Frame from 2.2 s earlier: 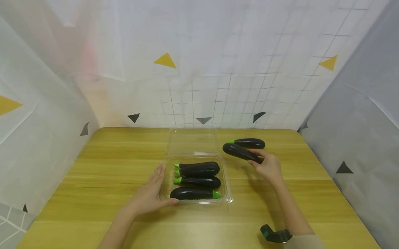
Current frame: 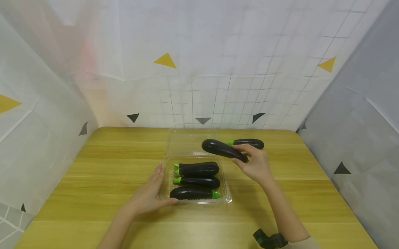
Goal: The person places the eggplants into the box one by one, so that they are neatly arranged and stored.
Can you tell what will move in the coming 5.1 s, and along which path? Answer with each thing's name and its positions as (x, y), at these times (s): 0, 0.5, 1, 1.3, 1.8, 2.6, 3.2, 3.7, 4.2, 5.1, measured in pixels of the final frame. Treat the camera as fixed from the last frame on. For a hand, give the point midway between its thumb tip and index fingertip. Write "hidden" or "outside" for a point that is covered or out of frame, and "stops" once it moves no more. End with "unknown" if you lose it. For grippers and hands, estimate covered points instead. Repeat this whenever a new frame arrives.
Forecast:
dark purple eggplant: (224, 150) (219, 154) (213, 160) (209, 164) (200, 176) (196, 182) stops
right hand: (236, 154) (230, 157) (225, 164) (220, 168) (211, 179) (207, 183) (208, 182) (212, 178) (220, 173) (231, 166)

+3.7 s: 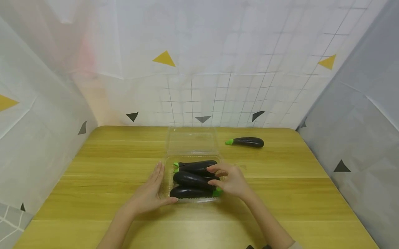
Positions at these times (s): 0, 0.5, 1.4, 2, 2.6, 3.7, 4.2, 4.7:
right hand: (212, 177) (219, 172) (231, 165) (238, 161) (244, 158) (255, 151) (258, 149) (258, 147)

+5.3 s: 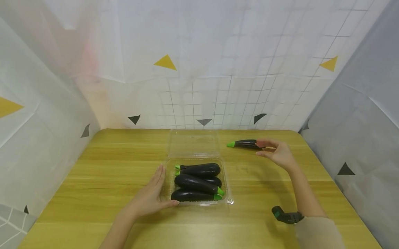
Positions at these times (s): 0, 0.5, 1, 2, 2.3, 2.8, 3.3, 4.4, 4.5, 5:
dark purple eggplant: (247, 144) (247, 144) (247, 144) (247, 144) (247, 144) (247, 144) (247, 145) (247, 152) (247, 152) (247, 147)
right hand: (261, 147) (262, 145) (260, 143) (256, 142) (256, 142) (257, 143) (256, 145) (257, 154) (256, 154) (257, 150)

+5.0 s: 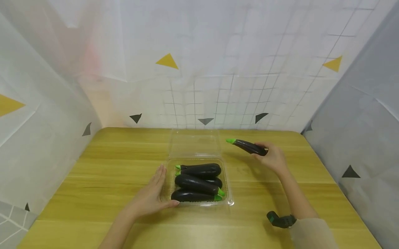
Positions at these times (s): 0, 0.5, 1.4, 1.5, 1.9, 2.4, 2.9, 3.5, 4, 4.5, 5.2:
dark purple eggplant: (249, 147) (249, 142) (242, 140) (240, 141) (237, 141) (233, 144) (228, 145) (218, 153) (208, 161) (203, 167) (199, 173)
right hand: (258, 150) (258, 145) (251, 143) (251, 143) (247, 144) (243, 147) (239, 149) (228, 156) (218, 164) (214, 169) (210, 174)

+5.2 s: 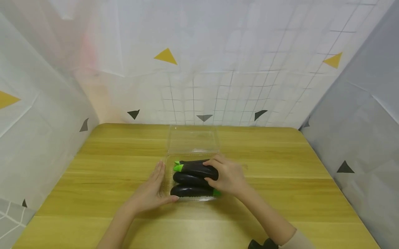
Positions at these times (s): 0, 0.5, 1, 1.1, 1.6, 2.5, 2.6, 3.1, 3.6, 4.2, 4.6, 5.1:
dark purple eggplant: (198, 170) (201, 175) (200, 182) (201, 178) (198, 171) (197, 170) (196, 170) (200, 173) stops
right hand: (209, 172) (211, 178) (212, 182) (212, 179) (209, 175) (202, 170) (201, 168) (206, 165) (209, 164) (218, 161) (221, 161) (220, 166)

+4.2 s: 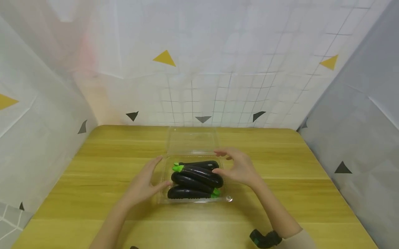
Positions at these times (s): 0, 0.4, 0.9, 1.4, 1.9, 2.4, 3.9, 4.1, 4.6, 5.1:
dark purple eggplant: (199, 174) (199, 174) (199, 174) (199, 174) (200, 174) (202, 166) (198, 159) stops
left hand: (171, 169) (170, 167) (169, 163) (169, 161) (168, 159) (167, 160) (171, 165) (170, 162) (169, 158) (169, 154)
right hand: (217, 162) (220, 162) (219, 166) (215, 175) (212, 179) (215, 168) (215, 154) (219, 153) (224, 154) (227, 154)

